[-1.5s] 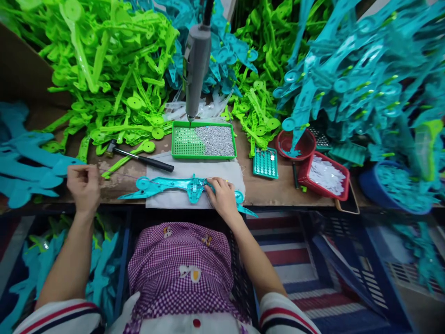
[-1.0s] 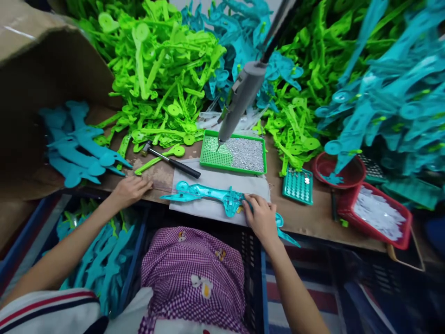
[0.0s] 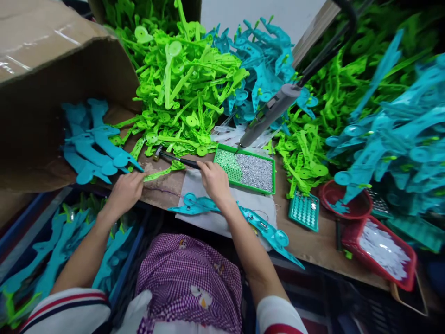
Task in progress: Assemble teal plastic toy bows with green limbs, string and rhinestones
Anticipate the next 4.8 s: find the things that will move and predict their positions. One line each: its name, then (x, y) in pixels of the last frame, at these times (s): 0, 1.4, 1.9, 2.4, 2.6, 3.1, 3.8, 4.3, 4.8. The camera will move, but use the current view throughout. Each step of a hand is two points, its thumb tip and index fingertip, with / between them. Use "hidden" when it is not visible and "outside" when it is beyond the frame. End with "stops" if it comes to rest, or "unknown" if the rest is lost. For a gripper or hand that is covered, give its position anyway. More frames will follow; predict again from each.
small black-handled hammer: (181, 161) (180, 167) (180, 167) (182, 163) (194, 158) stops
green plastic bow limb: (165, 172) (165, 178) (184, 194) (213, 211) (210, 202) (188, 191) (178, 187) (179, 186) (182, 186)
left hand: (141, 181)/(149, 176) (159, 183)/(169, 181) (166, 183)/(172, 172) (182, 165)/(189, 161) (194, 161)/(200, 157) (169, 203)/(171, 203) (173, 210)/(175, 207) stops
right hand: (202, 171)/(196, 163) (197, 208)/(191, 198) (197, 216)/(190, 207) (226, 239)/(223, 231) (222, 227)/(219, 220) (197, 205)/(194, 192) (185, 207)/(177, 192) (188, 206)/(181, 191) (190, 206)/(183, 192)

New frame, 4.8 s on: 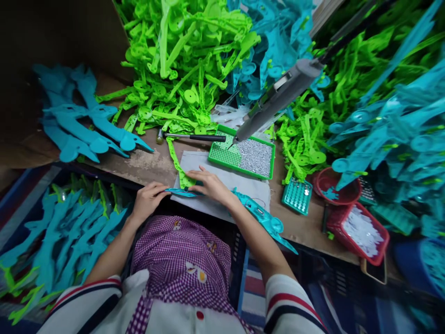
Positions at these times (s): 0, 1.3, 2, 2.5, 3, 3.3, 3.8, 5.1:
green plastic bow limb: (178, 167) (173, 171) (173, 171) (175, 182) stops
thin black bowstring: (259, 199) hidden (183, 155) (201, 170) (202, 169) (204, 169) (205, 170) (181, 171)
left hand: (168, 189)/(171, 188) (170, 185)/(175, 185) (164, 152)/(173, 152) (164, 162)/(171, 162) stops
right hand: (186, 188)/(179, 173) (180, 182)/(175, 165) (175, 162)/(178, 166) (166, 161)/(169, 165) (166, 162)/(170, 166) (167, 162)/(173, 168) (168, 163)/(172, 169) (181, 170)/(182, 172)

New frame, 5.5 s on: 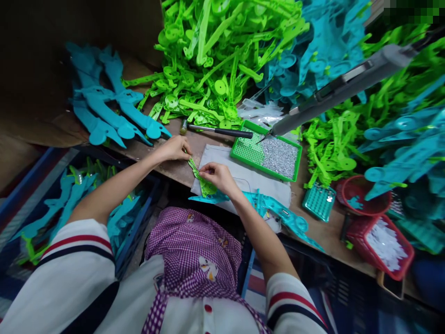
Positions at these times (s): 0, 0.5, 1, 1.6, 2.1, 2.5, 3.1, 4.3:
thin black bowstring: (202, 172) (200, 172) (200, 172) (200, 173) (208, 186) (209, 184) (200, 170) (200, 174)
right hand: (199, 174)/(198, 174) (196, 175)/(199, 176) (197, 175)/(201, 176) (198, 173)/(200, 175) (209, 192)/(203, 187) (207, 186)/(204, 183) (198, 172)/(193, 172) (196, 176)/(201, 176)

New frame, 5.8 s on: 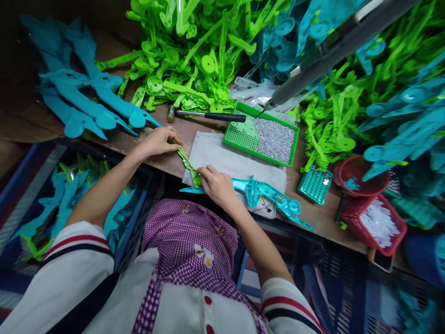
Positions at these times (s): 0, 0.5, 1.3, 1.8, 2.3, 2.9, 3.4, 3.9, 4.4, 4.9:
green plastic bow limb: (190, 167) (190, 168) (190, 167) (190, 167) (184, 159) (184, 158) (184, 158) (185, 156) (189, 163) (193, 161)
thin black bowstring: (198, 172) (201, 174) (265, 206) (264, 206) (268, 206) stops
left hand: (180, 147)/(182, 145) (181, 147)/(181, 145) (181, 148)/(179, 146) (187, 147)/(189, 141) (209, 179)/(216, 180) (210, 179)/(215, 182) (209, 180)/(214, 182) (210, 178)/(217, 176) (173, 149)/(174, 145) (182, 148)/(183, 145)
right hand: (201, 176)/(196, 173) (210, 179)/(200, 174) (221, 188)/(210, 179) (219, 185)/(210, 180) (223, 182)/(217, 174) (230, 178)/(228, 172) (238, 180)/(234, 175) (225, 186)/(221, 178) (203, 181)/(200, 175) (205, 182)/(202, 175)

